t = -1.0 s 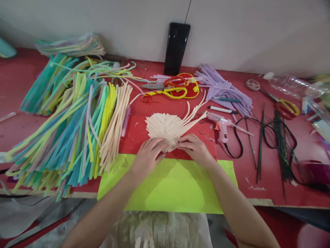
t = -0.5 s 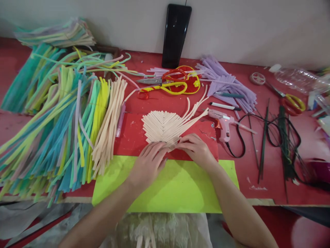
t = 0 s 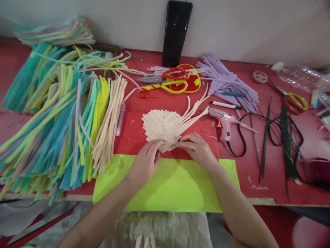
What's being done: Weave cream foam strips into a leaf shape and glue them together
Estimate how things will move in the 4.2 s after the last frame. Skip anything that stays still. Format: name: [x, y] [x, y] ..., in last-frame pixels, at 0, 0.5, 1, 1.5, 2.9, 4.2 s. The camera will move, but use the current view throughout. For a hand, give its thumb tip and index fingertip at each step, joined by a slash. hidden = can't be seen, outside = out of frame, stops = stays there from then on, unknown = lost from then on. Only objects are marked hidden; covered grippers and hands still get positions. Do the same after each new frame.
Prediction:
short cream strip: [171, 147] [170, 147] [172, 146] [172, 147] [174, 155] [168, 149]
left hand: [157, 152]/[164, 143] [155, 152]/[165, 143] [158, 155]/[170, 149] [160, 157]/[171, 152] [168, 159]/[170, 158] [159, 148]/[162, 149]
right hand: [182, 144]/[175, 147] [183, 143]/[176, 146] [181, 145]/[174, 148] [182, 147]/[173, 147] [181, 156]/[176, 155] unknown

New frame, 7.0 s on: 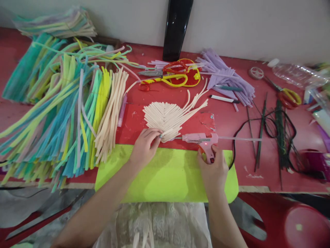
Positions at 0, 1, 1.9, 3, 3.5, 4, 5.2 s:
pink hot glue gun: [204, 141] [230, 128] stops
left hand: [160, 137]/[163, 138] [163, 140]/[167, 138] [161, 137]/[166, 136] [162, 138]/[167, 137] [166, 145]/[172, 141] stops
right hand: [200, 152]/[209, 147] [193, 136]/[189, 133] [183, 133]/[178, 136] [182, 134]/[176, 137] [182, 134]/[176, 137] [183, 134]/[177, 137] [178, 134]/[177, 134]

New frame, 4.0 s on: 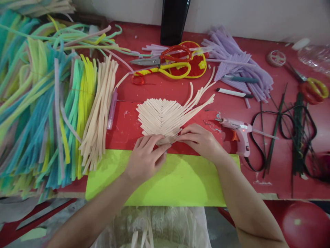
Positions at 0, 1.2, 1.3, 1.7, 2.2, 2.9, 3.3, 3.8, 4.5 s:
right hand: [183, 138]/[175, 141] [177, 139]/[176, 138] [177, 139]/[176, 138] [177, 139]/[176, 138] [176, 139]/[177, 139] [179, 139]/[176, 140] [179, 142]/[175, 146] stops

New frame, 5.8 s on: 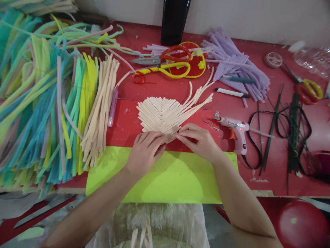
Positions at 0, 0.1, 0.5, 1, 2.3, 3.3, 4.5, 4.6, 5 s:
left hand: [163, 145]/[166, 141] [163, 145]/[167, 141] [164, 144]/[167, 140] [164, 144]/[167, 142] [165, 143]/[166, 141] [168, 148]/[172, 143] [166, 145]/[168, 140] [166, 146]/[169, 142] [164, 149]/[167, 150]
right hand: [178, 137]/[174, 140] [177, 138]/[174, 138] [175, 138]/[174, 140] [175, 139]/[174, 140] [175, 140]/[175, 140] [182, 137]/[175, 139] [178, 142]/[172, 144] [176, 146]/[169, 148] [174, 149]/[168, 151]

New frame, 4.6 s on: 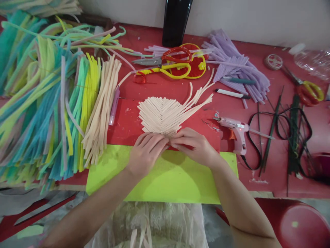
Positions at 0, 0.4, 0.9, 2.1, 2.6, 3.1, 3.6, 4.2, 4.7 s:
left hand: [165, 145]/[169, 141] [164, 148]/[166, 149] [163, 143]/[165, 143] [165, 145]/[168, 142] stops
right hand: [175, 145]/[169, 147] [174, 148]/[168, 149] [185, 137]/[177, 136] [181, 141]/[172, 140] stops

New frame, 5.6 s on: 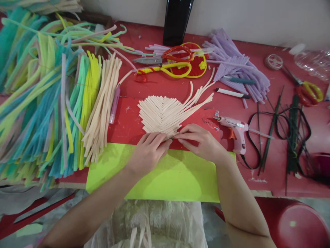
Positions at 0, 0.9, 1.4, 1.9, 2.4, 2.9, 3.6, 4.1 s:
left hand: [168, 145]/[171, 142] [163, 143]/[169, 140] [163, 143]/[169, 140] [163, 143]/[169, 140] [164, 143]/[167, 140] [165, 143]/[167, 140] [165, 143]/[167, 140] [163, 142]/[166, 130]
right hand: [180, 140]/[172, 140] [180, 140]/[172, 140] [179, 140]/[172, 141] [184, 136]/[177, 135] [183, 137]/[177, 134] [178, 134]/[176, 135] [176, 135]/[176, 136] [188, 122]/[187, 125]

